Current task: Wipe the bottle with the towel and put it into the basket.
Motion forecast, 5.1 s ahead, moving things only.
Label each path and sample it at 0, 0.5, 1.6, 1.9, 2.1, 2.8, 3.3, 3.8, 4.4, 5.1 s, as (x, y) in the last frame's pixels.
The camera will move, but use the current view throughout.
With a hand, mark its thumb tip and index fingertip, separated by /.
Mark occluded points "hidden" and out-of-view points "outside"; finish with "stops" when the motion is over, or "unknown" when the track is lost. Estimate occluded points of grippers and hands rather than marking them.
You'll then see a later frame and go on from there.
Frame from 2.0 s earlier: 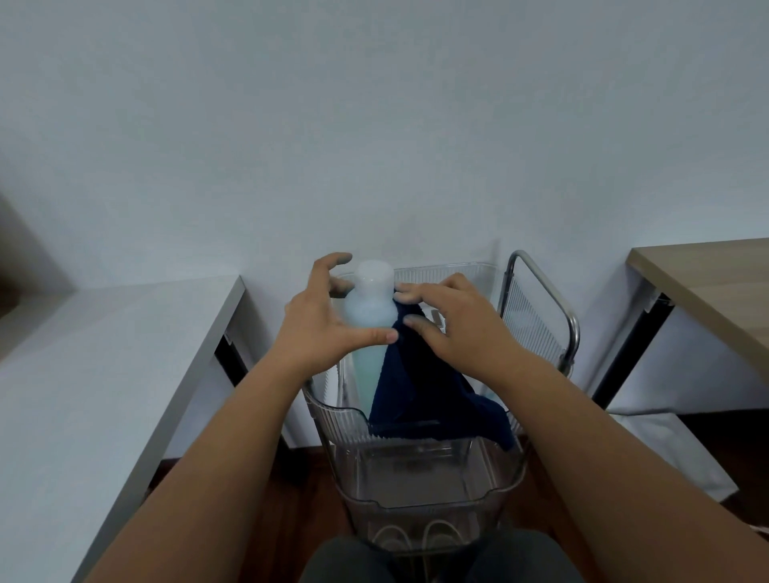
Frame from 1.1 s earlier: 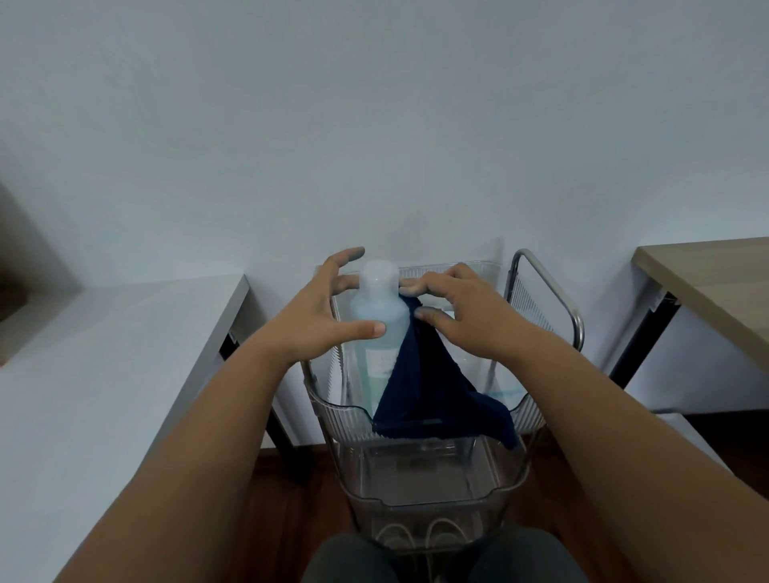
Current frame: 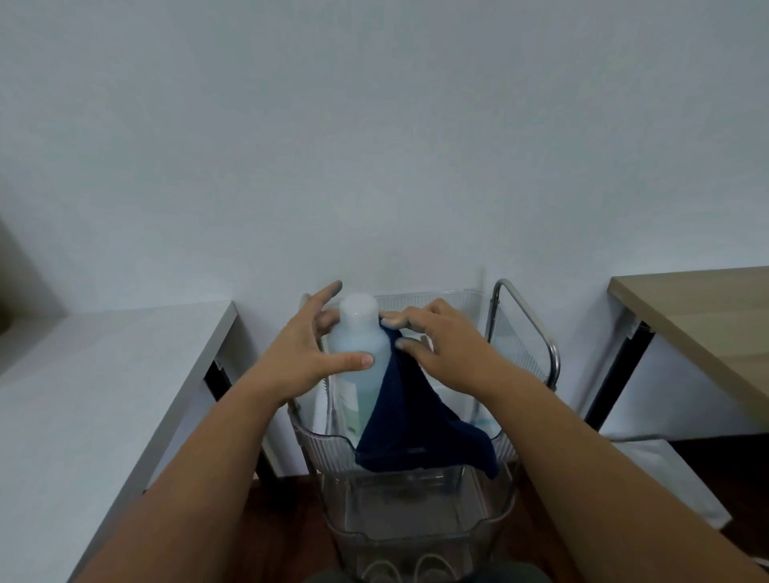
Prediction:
dark blue towel: (413, 421) (412, 420) (410, 415) (410, 414) (411, 415) (404, 417) (404, 415) (410, 403) (405, 410) (406, 417)
left hand: (376, 364)/(345, 287) (387, 358)/(323, 295) (358, 358)/(335, 298) (373, 359)/(333, 290) (369, 362)/(339, 288) (338, 319)/(318, 269) (346, 325)/(311, 267) (375, 317)/(349, 294) (368, 327)/(353, 288) (381, 332)/(354, 310)
right hand: (396, 340)/(382, 318) (388, 340)/(379, 321) (375, 324)/(376, 302) (374, 325)/(370, 302) (373, 326)/(363, 274) (392, 333)/(386, 315) (395, 330)/(395, 307) (398, 312)/(403, 290) (367, 311)/(351, 308) (357, 311)/(344, 325)

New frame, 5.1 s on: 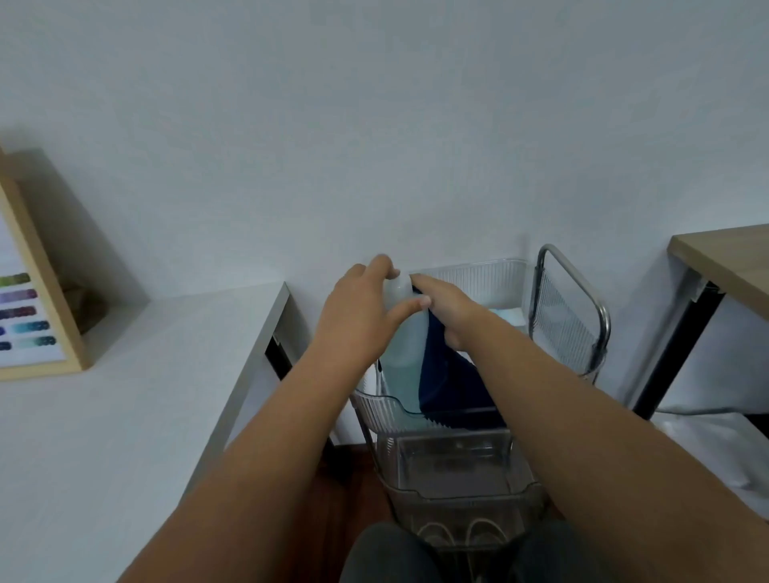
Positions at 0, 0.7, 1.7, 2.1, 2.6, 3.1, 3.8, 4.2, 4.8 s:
translucent bottle of green liquid: (405, 349) (395, 345) (390, 332) (396, 317) (398, 315) (406, 291) (429, 303) (434, 310) (414, 341)
dark blue towel: (452, 379) (429, 380) (452, 392) (484, 364) (512, 348) (487, 358) (510, 364) (514, 365) (485, 347)
left hand: (424, 296)/(398, 278) (398, 293)/(382, 283) (425, 312)/(377, 294) (426, 317)/(386, 286) (409, 304)/(376, 274) (408, 289)/(385, 242) (404, 302)/(383, 263) (426, 328)/(385, 264) (450, 372)/(411, 305)
right hand: (400, 281)/(389, 295) (407, 282)/(385, 281) (404, 339)/(423, 305) (427, 325)/(426, 283) (454, 301)/(436, 280) (493, 294)/(469, 295) (535, 310)/(521, 309) (536, 307)/(525, 309) (424, 308)/(402, 294)

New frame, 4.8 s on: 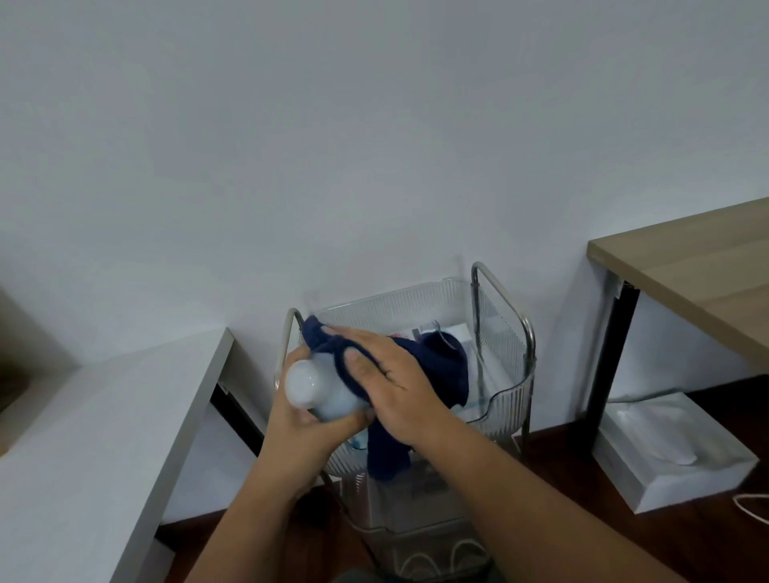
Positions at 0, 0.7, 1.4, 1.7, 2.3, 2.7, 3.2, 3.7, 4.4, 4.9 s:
translucent bottle of green liquid: (346, 380) (355, 377) (339, 350) (348, 368) (335, 368) (328, 376) (326, 368) (335, 351) (415, 303) (459, 315)
dark blue towel: (408, 379) (424, 400) (429, 394) (434, 401) (432, 386) (378, 389) (390, 400) (426, 405) (433, 428) (440, 425)
left hand: (377, 410)/(337, 345) (366, 423)/(346, 335) (319, 339)/(292, 308) (335, 412)/(310, 328) (328, 404)/(299, 337) (340, 423)/(313, 338) (338, 412)/(309, 327) (316, 395)/(300, 306) (435, 282)/(410, 255) (482, 281)/(447, 261)
right hand: (345, 349)/(324, 336) (399, 320)/(382, 342) (439, 344)/(437, 338) (436, 342)/(434, 342) (429, 342)/(421, 336) (355, 339)/(336, 350) (384, 332)/(371, 346) (432, 327)/(416, 347) (440, 371)/(447, 395) (430, 393)/(440, 391)

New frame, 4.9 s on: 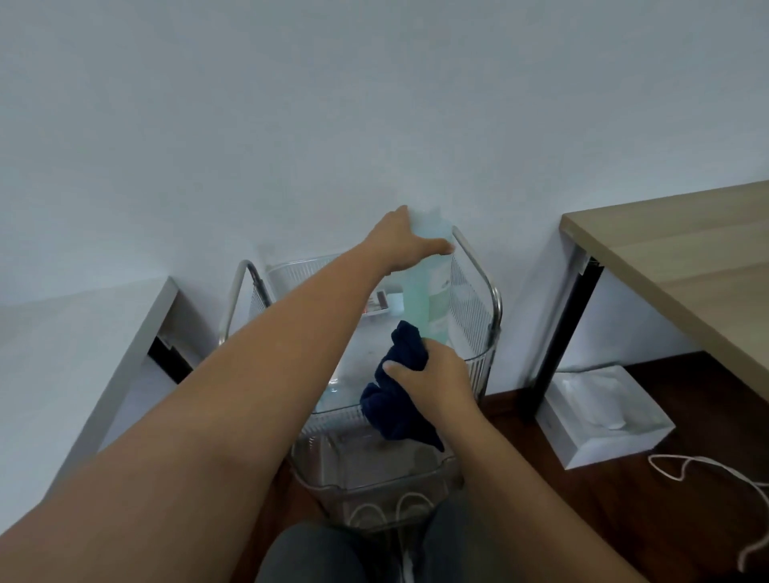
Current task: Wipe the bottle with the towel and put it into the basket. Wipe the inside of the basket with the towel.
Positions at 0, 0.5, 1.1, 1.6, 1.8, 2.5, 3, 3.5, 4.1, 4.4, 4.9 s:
dark blue towel: (398, 392) (406, 383) (330, 302) (308, 301) (342, 356) (351, 382) (399, 383) (385, 387) (350, 361) (322, 364) (306, 367)
left hand: (455, 245)/(420, 221) (426, 314)/(438, 282) (269, 194)/(279, 200) (229, 254)/(242, 237) (268, 329)/(289, 315) (267, 284)/(259, 268) (264, 296)/(261, 274) (259, 303)/(270, 283) stops
right hand: (390, 359)/(401, 358) (413, 336)/(398, 337) (393, 288)/(391, 282) (408, 240)/(410, 249) (424, 301)/(425, 306) (310, 408)/(336, 371) (399, 392)/(410, 375) (378, 386)/(386, 378) (352, 353)/(353, 344) (321, 354)/(324, 349) (312, 358)/(320, 359)

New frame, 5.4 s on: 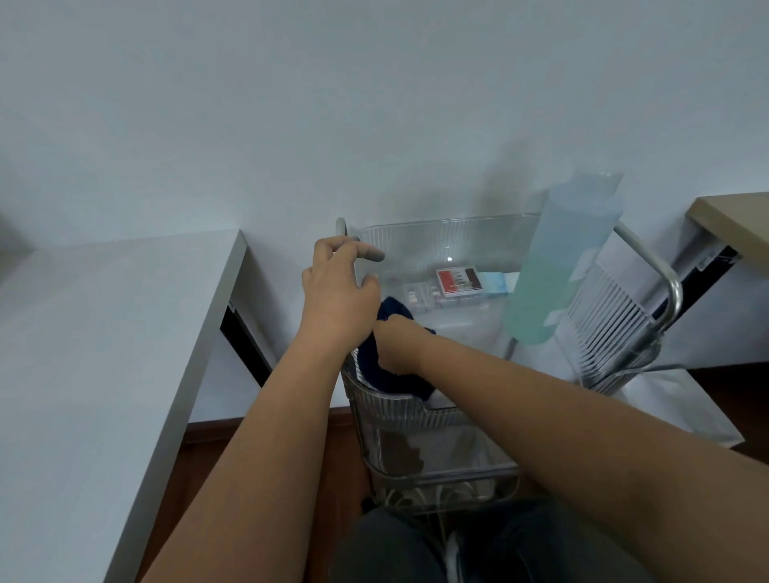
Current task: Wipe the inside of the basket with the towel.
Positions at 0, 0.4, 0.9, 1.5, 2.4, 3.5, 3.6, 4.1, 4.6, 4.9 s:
dark blue towel: (389, 353) (479, 351) (412, 393) (437, 398) (471, 348) (380, 347) (381, 345) (400, 365) (412, 372) (453, 382)
left hand: (366, 272)/(384, 254) (367, 275)/(385, 256) (364, 277)/(384, 257) (365, 276)/(383, 256) (355, 274)/(380, 251) (359, 277)/(386, 254) (357, 276)/(384, 254) (359, 278)/(384, 256) (355, 278)/(381, 256) (355, 284)/(380, 262)
right hand: (383, 342)/(387, 344) (487, 360)/(492, 352) (432, 397)/(407, 409) (451, 391)/(425, 398) (474, 354)/(473, 340) (371, 339)/(381, 346) (373, 331)/(375, 331) (399, 361)/(399, 354) (418, 385)/(412, 369) (478, 387)/(454, 390)

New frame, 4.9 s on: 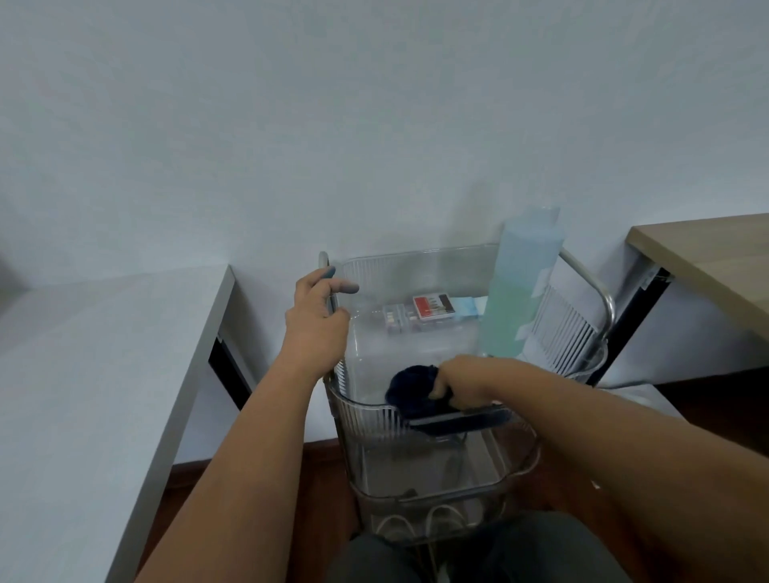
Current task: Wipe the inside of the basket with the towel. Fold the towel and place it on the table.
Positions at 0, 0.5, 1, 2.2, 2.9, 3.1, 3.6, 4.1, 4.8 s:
dark blue towel: (430, 398) (395, 413) (360, 378) (434, 362) (419, 283) (344, 250) outside hidden outside
left hand: (336, 308)/(358, 287) (330, 318)/(355, 293) (328, 342)/(348, 301) (416, 341)/(410, 317) (262, 109)/(288, 123) outside unknown
right hand: (453, 400)/(432, 405) (401, 410)/(387, 412) (359, 354)/(359, 353) (443, 346)/(425, 346) (509, 212)/(503, 211) (520, 142)/(535, 126) (84, 115)/(9, 114) outside (58, 456)/(55, 443)

